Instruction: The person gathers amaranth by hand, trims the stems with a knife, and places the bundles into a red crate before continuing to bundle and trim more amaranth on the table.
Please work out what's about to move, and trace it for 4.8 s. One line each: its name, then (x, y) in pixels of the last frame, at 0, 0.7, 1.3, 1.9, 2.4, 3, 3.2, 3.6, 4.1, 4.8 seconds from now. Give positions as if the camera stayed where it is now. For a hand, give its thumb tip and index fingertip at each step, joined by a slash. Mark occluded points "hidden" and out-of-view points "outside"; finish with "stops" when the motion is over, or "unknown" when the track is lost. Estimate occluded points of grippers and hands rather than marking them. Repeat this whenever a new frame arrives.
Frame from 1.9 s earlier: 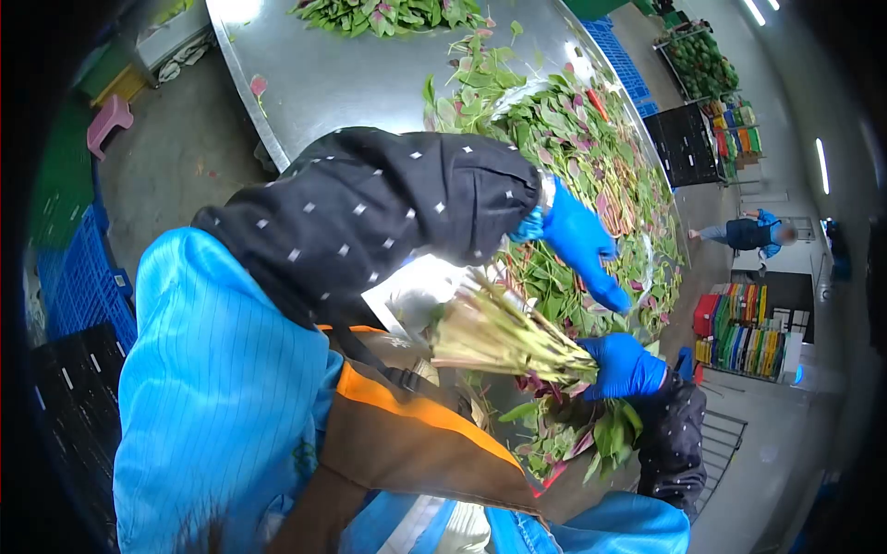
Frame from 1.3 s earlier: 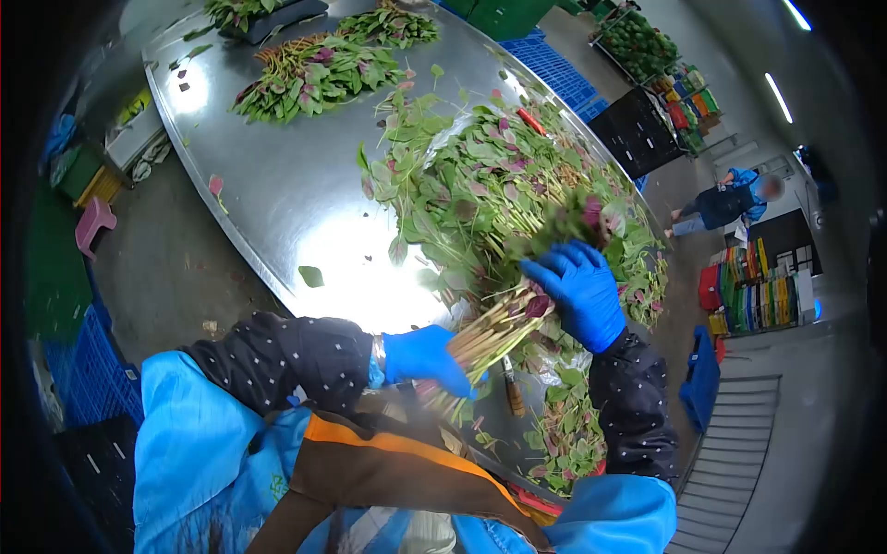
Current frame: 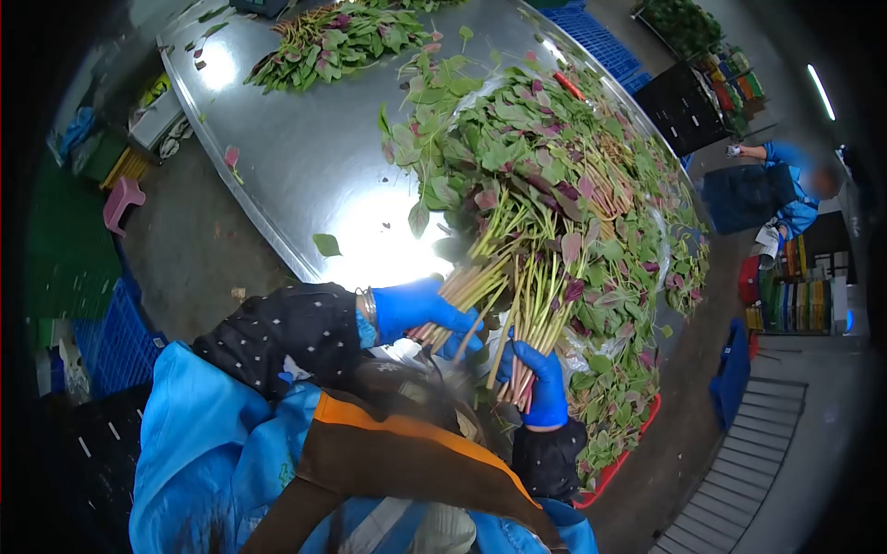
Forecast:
bunch of green and purple amaranth: (516, 263) (489, 265) (518, 243) (420, 153) (482, 257) (477, 270) (479, 270) (497, 271) (401, 216) (486, 267)
left hand: (471, 324)/(474, 329) (451, 354)/(456, 349) (420, 245)/(435, 261) (426, 233)/(457, 231) (459, 351)/(464, 329) (455, 362)/(458, 332) (450, 358)/(453, 331) (446, 309)/(449, 317) (470, 297)/(475, 284) (470, 376)/(467, 364)
right hand: (519, 351)/(505, 336) (459, 352)/(453, 344) (602, 367)/(592, 358) (657, 381)/(649, 364) (472, 342)/(461, 329) (466, 346)/(467, 336) (470, 350)/(468, 338) (560, 373)/(546, 367) (570, 362)/(566, 342) (464, 337)/(465, 320)

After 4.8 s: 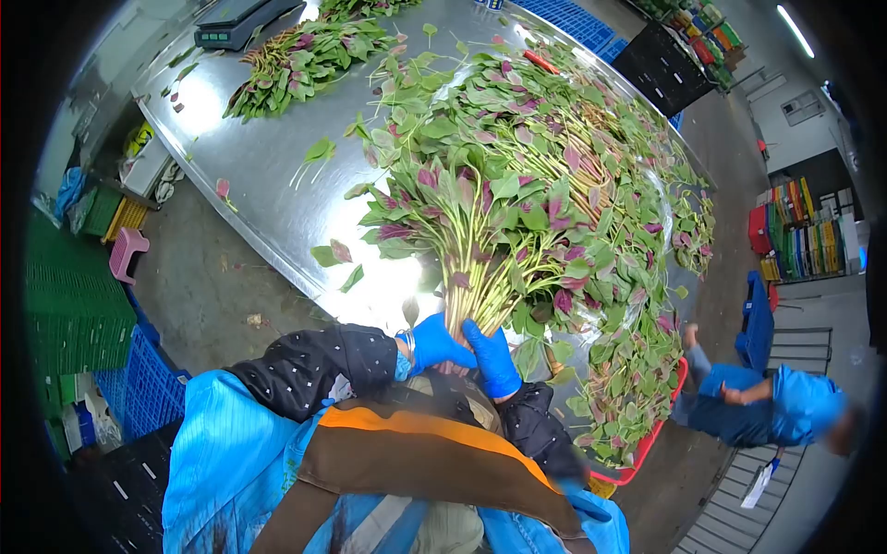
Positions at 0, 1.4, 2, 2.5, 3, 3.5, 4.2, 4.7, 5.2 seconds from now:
bunch of green and purple amaranth: (478, 249) (480, 252) (477, 253) (480, 257) (484, 256) (485, 258) (487, 263) (494, 263) (573, 218)
left hand: (478, 361)/(474, 350) (483, 356)/(479, 333) (479, 357)/(478, 331) (476, 363)/(475, 349) (474, 372)/(470, 365) (479, 365)/(476, 358) (469, 352)/(466, 345) (467, 333)/(468, 334) (331, 246)/(314, 255)
right hand: (466, 323)/(467, 307) (515, 319)/(525, 301) (524, 366)/(525, 347) (477, 361)/(473, 365) (474, 364)/(471, 375) (598, 342)/(552, 328) (477, 340)/(469, 333) (479, 336)/(474, 326) (643, 338)/(644, 321)

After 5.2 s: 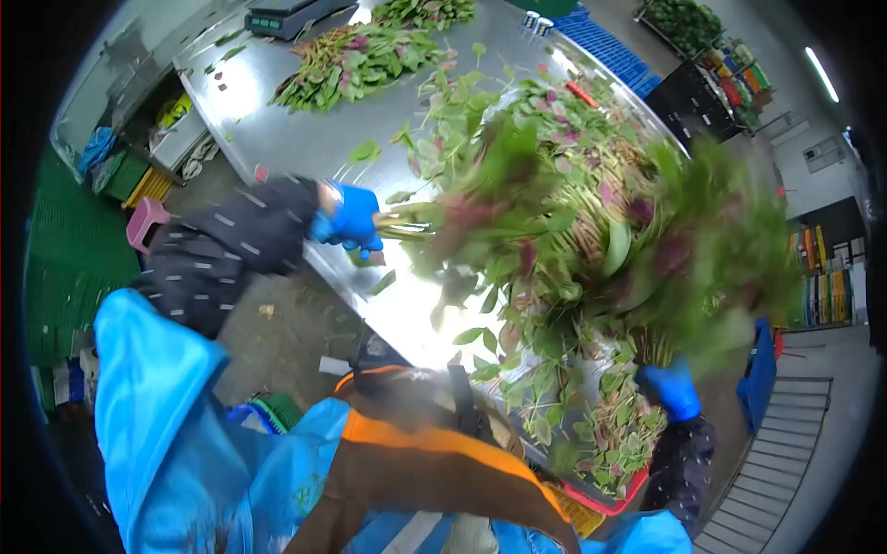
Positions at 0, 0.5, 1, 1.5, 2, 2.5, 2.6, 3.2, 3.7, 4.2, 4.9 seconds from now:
bunch of green and purple amaranth: (610, 249) (653, 306) (534, 282) (546, 319) (452, 202) (509, 69) (494, 50) (481, 5) (435, 27) (447, 33) (447, 33)
left hand: (382, 247)/(363, 253) (523, 278)/(530, 288) (504, 379)/(489, 387) (478, 402)/(484, 395) (280, 177)/(291, 188) (299, 137)/(316, 115) (296, 131)/(312, 110) (298, 118)/(314, 105) (302, 114)/(316, 106) (305, 118)/(320, 108) (424, 248)/(440, 238)
right hand: (657, 367)/(659, 351) (589, 349)/(590, 347) (491, 365)/(488, 358) (527, 374)/(532, 285) (411, 194)/(405, 148) (445, 25)/(458, 13) (435, 10)/outside outside (404, 22)/(418, 4) (538, 187)/(552, 176) (596, 227)/(621, 200)

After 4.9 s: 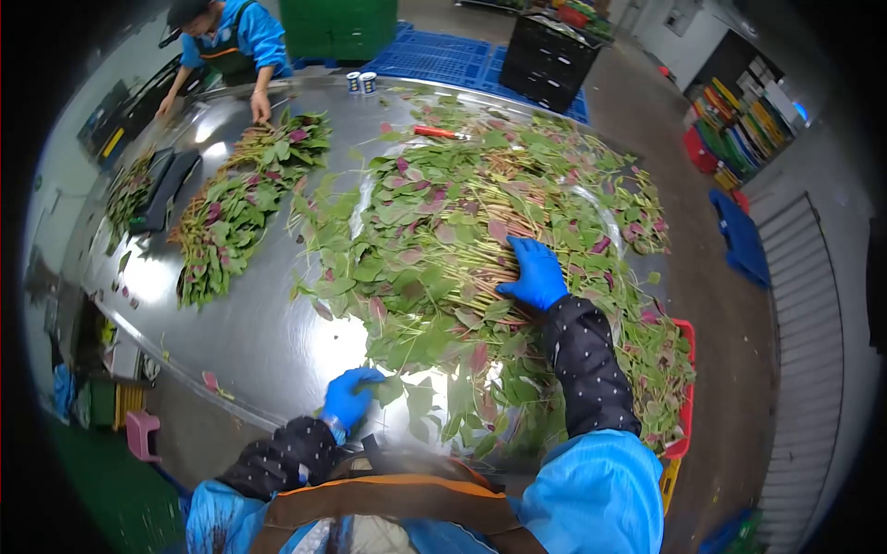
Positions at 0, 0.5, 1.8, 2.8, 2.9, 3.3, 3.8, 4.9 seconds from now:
bunch of red-stemmed amaranth: (450, 277) (450, 265) (417, 271) (380, 351) (375, 354) (372, 362) (357, 364) (390, 412)
left hand: (368, 392)/(375, 374) (453, 359)/(458, 352) (441, 269)/(450, 263) (413, 371)/(436, 362) (414, 370)/(434, 359) (410, 380)/(428, 371) (388, 390)/(418, 378) (463, 448)/(491, 429)
right hand: (502, 282)/(512, 241) (503, 293)/(506, 272) (486, 274)/(485, 259) (425, 408)/(422, 407) (421, 405)/(415, 415) (561, 463)/(554, 453) (381, 354)/(381, 344) (470, 461)/(464, 457)

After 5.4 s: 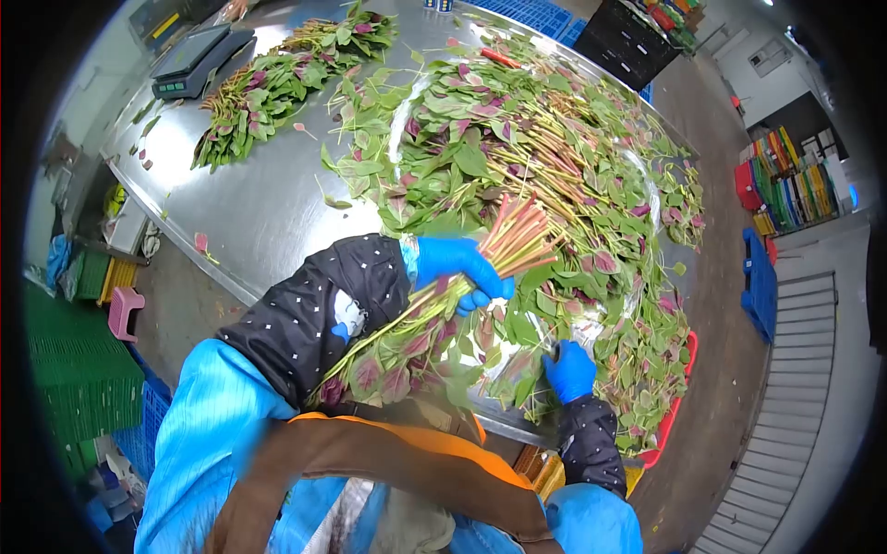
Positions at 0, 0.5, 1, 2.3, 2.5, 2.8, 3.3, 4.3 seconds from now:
bunch of red-stemmed amaranth: (432, 307) (437, 308) (449, 333) (477, 283) (511, 310) (541, 308) (580, 292) (592, 331)
wooden-handled knife: (547, 343) (578, 345) (565, 310) hidden hidden hidden hidden hidden
left hand: (503, 291)/(504, 292) (497, 298)/(503, 301) (508, 347)/(502, 350) (447, 135)/(455, 113) (372, 170)/(364, 157) (428, 216)/(426, 207) (386, 120)/(404, 125) (485, 270)/(452, 225)
right hand: (544, 358)/(559, 348) (561, 363)/(567, 353) (551, 313)/(554, 300) (483, 318)/(505, 272) (518, 344)/(537, 300) (558, 338)/(566, 287) (573, 365)/(546, 343) (560, 379)/(554, 334)

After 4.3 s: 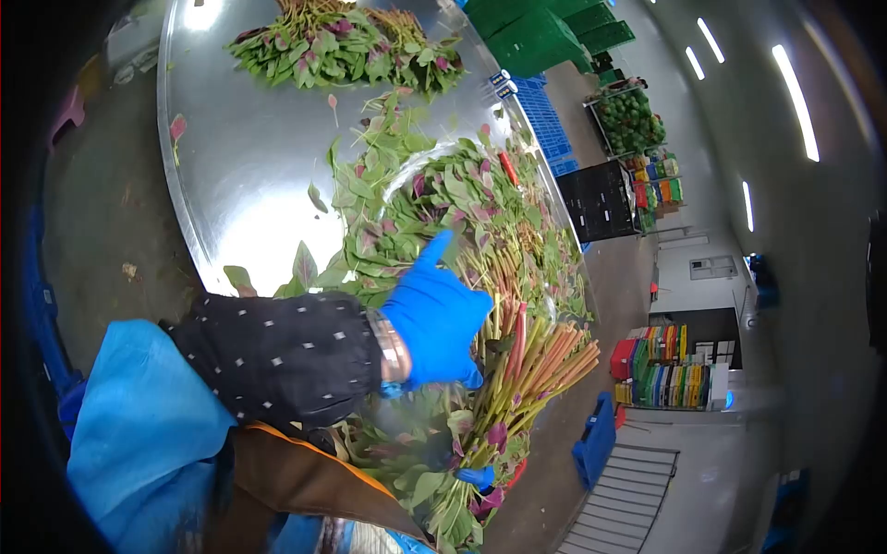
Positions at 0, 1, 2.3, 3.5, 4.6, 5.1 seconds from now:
bunch of red-stemmed amaranth: (485, 429) (476, 441) (480, 450) (399, 293) (436, 332) (425, 338)
left hand: (479, 371)/(467, 325) (559, 337)/(563, 331) (386, 258)/(404, 219) (418, 351)/(416, 335) (394, 391)/(391, 403) (364, 390)/(355, 382)
right hand: (447, 456)/(451, 419) (448, 465)/(451, 429) (448, 471)/(449, 435) (490, 396)/(549, 348) (373, 396)/(371, 379) (376, 395)/(373, 387)

